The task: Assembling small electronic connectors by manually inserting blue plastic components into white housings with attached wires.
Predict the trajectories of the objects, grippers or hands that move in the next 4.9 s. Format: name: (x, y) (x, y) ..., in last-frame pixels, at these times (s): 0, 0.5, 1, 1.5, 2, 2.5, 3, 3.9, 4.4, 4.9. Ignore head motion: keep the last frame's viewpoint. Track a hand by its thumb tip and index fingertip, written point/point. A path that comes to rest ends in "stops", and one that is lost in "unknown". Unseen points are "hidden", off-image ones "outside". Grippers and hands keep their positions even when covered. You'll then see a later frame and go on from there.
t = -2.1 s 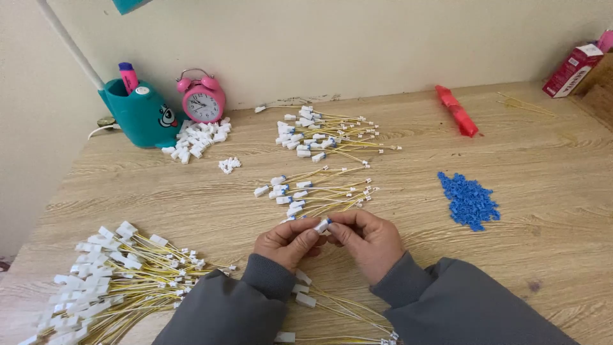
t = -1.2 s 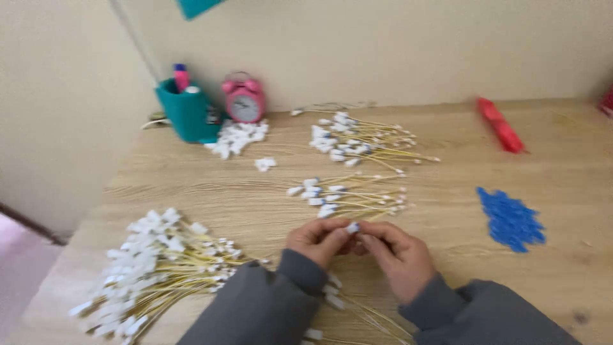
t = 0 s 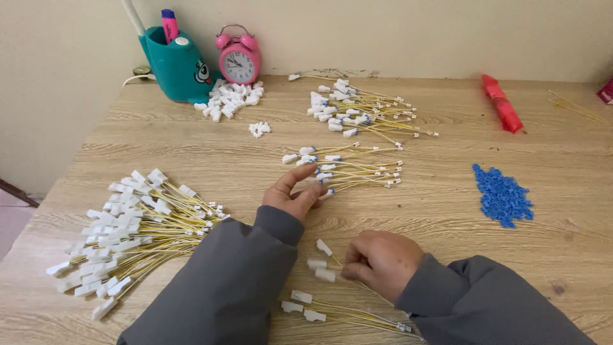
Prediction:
yellow wire with white connector: (317, 264) (337, 209) (323, 188) (326, 189) (327, 190) (339, 194) (342, 195) (351, 199) stops
small blue plastic insert: hidden hidden hidden (451, 182) (449, 178) (374, 188) (360, 190) (362, 193) (355, 193) (353, 195)
left hand: (318, 190)/(314, 169) (329, 205)/(337, 198) (316, 189)/(319, 181) (319, 191)/(321, 183) (318, 192)/(322, 184) (330, 198)/(335, 188) (334, 202)/(338, 190) (343, 210)/(344, 195) (338, 206)/(339, 193) (339, 205)/(340, 194)
right hand: (343, 273)/(349, 265) (370, 211)/(372, 213) (485, 170)/(474, 162) (470, 173)/(463, 171) (453, 175)/(449, 184) (380, 194)/(378, 187) (373, 197)/(363, 188) (365, 200)/(364, 189) (368, 203)/(360, 187) (364, 203)/(355, 193)

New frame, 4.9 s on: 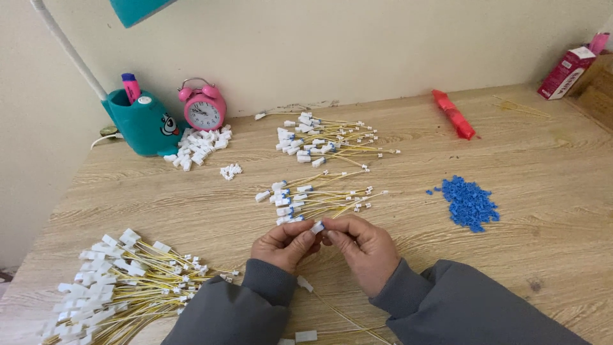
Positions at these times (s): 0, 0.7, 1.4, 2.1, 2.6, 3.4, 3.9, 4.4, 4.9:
yellow wire with white connector: (317, 227) (283, 220) hidden hidden hidden hidden hidden hidden hidden
yellow wire with white connector: (305, 284) (303, 291) (322, 240) (304, 220) (313, 223) (322, 228) stops
small blue plastic insert: (429, 192) (429, 192) (429, 192) (421, 185) (339, 217) (334, 223) (331, 225) stops
left hand: (311, 236)/(311, 225) (292, 224)/(287, 205) (312, 239)/(317, 231) (295, 225)/(297, 218) (304, 230)/(310, 220) (317, 238)/(320, 225) (321, 242)/(324, 228) (323, 243)/(324, 229) (313, 235)/(319, 227)
right hand: (331, 233)/(321, 224) (320, 294)/(324, 290) (338, 242)/(336, 238) (423, 187)/(422, 189) (350, 222)/(341, 216) (341, 229)/(334, 218) (336, 232)/(336, 227) (337, 230)/(336, 226) (336, 233)/(327, 224)

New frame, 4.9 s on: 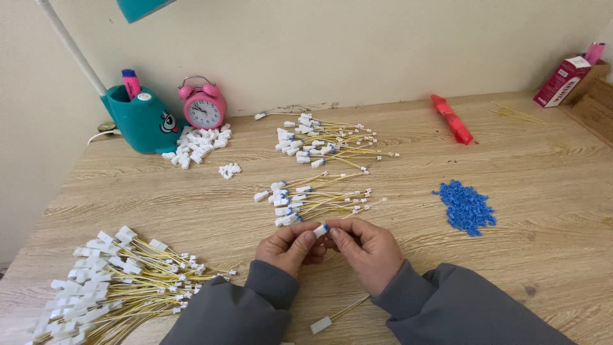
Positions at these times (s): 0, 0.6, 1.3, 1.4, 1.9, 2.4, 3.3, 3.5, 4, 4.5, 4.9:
yellow wire with white connector: (321, 231) (319, 230) (291, 215) (292, 216) hidden hidden hidden hidden hidden hidden hidden
yellow wire with white connector: (321, 325) (321, 325) (317, 320) (312, 287) (307, 233) (305, 228) (323, 231) (322, 231) (313, 230) (309, 229) (293, 215)
small blue plastic insert: hidden hidden hidden hidden hidden (429, 192) (330, 224) (328, 225) (319, 226) (314, 227) hidden
left hand: (311, 235)/(317, 228) (313, 235)/(316, 228) (283, 215)/(274, 203) (283, 218)/(269, 199) (297, 232)/(303, 226) (293, 222)/(298, 227) (314, 237)/(322, 227) (312, 236)/(322, 227) (303, 229)/(314, 224) (300, 224)/(309, 224) (281, 210)/(283, 208)
right hand: (335, 234)/(326, 224) (333, 239)/(326, 225) (330, 319)/(335, 305) (326, 288)/(337, 279) (421, 180)/(420, 176) (431, 190)/(430, 192) (332, 231)/(331, 222) (329, 234)/(330, 225) (332, 238)/(323, 221) (326, 249)/(317, 224) outside/(327, 339)

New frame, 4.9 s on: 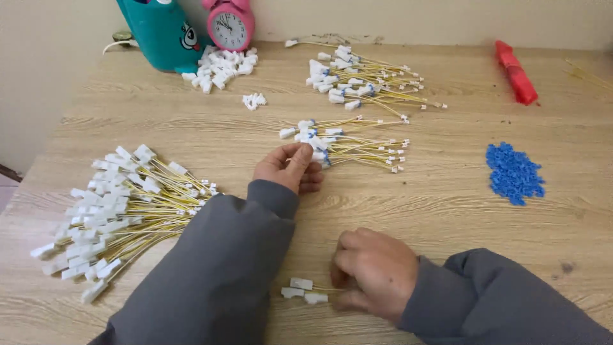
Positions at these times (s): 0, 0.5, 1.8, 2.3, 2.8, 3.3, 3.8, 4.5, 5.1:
yellow wire with white connector: (301, 284) (329, 233) (333, 173) (333, 174) (340, 170) (356, 178) (351, 176) (322, 156) hidden
yellow wire with white connector: (292, 292) (308, 239) (317, 237) (317, 237) (317, 237) (317, 237) (317, 237) (316, 239) (334, 178)
yellow wire with white connector: (316, 298) (324, 277) (344, 271) stops
small blue plastic insert: hidden hidden (468, 151) (465, 151) (378, 167) (362, 174) (356, 176) (328, 159) hidden
left hand: (307, 149)/(307, 148) (331, 161)/(336, 167) (324, 174)/(329, 167) (325, 175)/(331, 167) (332, 177)/(337, 163) (346, 188)/(349, 174) (339, 182)/(344, 170) (318, 161)/(320, 149) (327, 178)/(336, 172)
right hand: (332, 309)/(340, 283) (343, 240)/(342, 236) (502, 150)/(478, 143) (466, 150)/(461, 156) (379, 170)/(383, 169) (367, 176)/(366, 176) (367, 182)/(359, 176) (341, 256)/(344, 230) (465, 156)/(451, 135)

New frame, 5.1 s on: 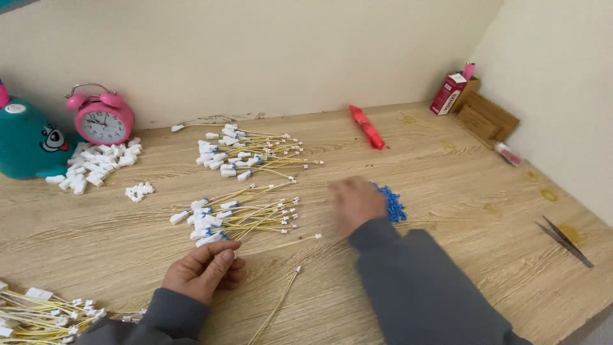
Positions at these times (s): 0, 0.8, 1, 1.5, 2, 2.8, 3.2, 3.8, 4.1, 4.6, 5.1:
yellow wire with white connector: (233, 255) (224, 247) (227, 249) (232, 246) (248, 256) (239, 250) (241, 250) (239, 249) (238, 250) (245, 252) (235, 248)
small blue plastic insert: hidden (322, 215) (319, 216) (275, 232) (259, 250) (247, 245) (247, 247) (245, 246) (244, 247) (252, 250) (240, 247)
left hand: (228, 255)/(237, 246) (214, 248)/(228, 237) (218, 248)/(230, 237) (229, 252)/(233, 234) (249, 268)/(251, 249) (238, 259)/(241, 245) (238, 259)/(240, 246) (232, 253)/(240, 239) (230, 252)/(241, 243) (239, 256)/(247, 249) (232, 252)/(237, 243)
right hand: (343, 203)/(330, 187) (328, 213)/(327, 208) (321, 217)/(318, 211) (280, 236)/(277, 232) (266, 250)/(264, 240) (258, 259)/(249, 243) (256, 268)/(247, 243) (253, 261)/(246, 236) (250, 263)/(245, 239) (252, 256)/(249, 246) (251, 262)/(241, 243)

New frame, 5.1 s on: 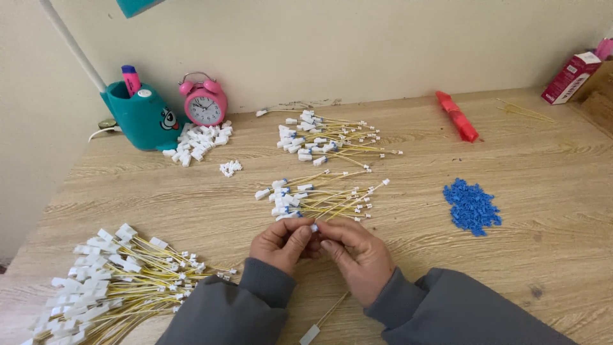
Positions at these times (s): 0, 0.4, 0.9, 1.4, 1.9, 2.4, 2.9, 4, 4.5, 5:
yellow wire with white connector: (313, 228) (297, 223) hidden hidden hidden hidden hidden hidden hidden hidden
yellow wire with white connector: (309, 334) (309, 334) (325, 243) (313, 236) (312, 234) (307, 229) (314, 229) (329, 239) (325, 238) (310, 222)
small blue plastic insert: (316, 228) (301, 221) hidden hidden hidden hidden hidden hidden hidden hidden
small blue plastic insert: hidden hidden hidden hidden (399, 218) (398, 218) (352, 228) (336, 234) (332, 235) (312, 221)
left hand: (307, 232)/(311, 224) (296, 220)/(293, 218) (314, 239)/(321, 227) (304, 236)/(309, 232) (303, 233)/(307, 228) (296, 229)/(301, 225) (308, 234)/(311, 224) (320, 246)/(325, 235) (315, 244)/(321, 232) (301, 225)/(304, 220)
right hand: (326, 244)/(318, 224) (334, 340)/(326, 301) (336, 248)/(340, 248) (450, 188)/(440, 177) (435, 193)/(430, 188) (398, 219)/(400, 217) (357, 237)/(353, 230) (341, 243)/(336, 230) (341, 246)/(332, 230) (335, 247)/(327, 216)

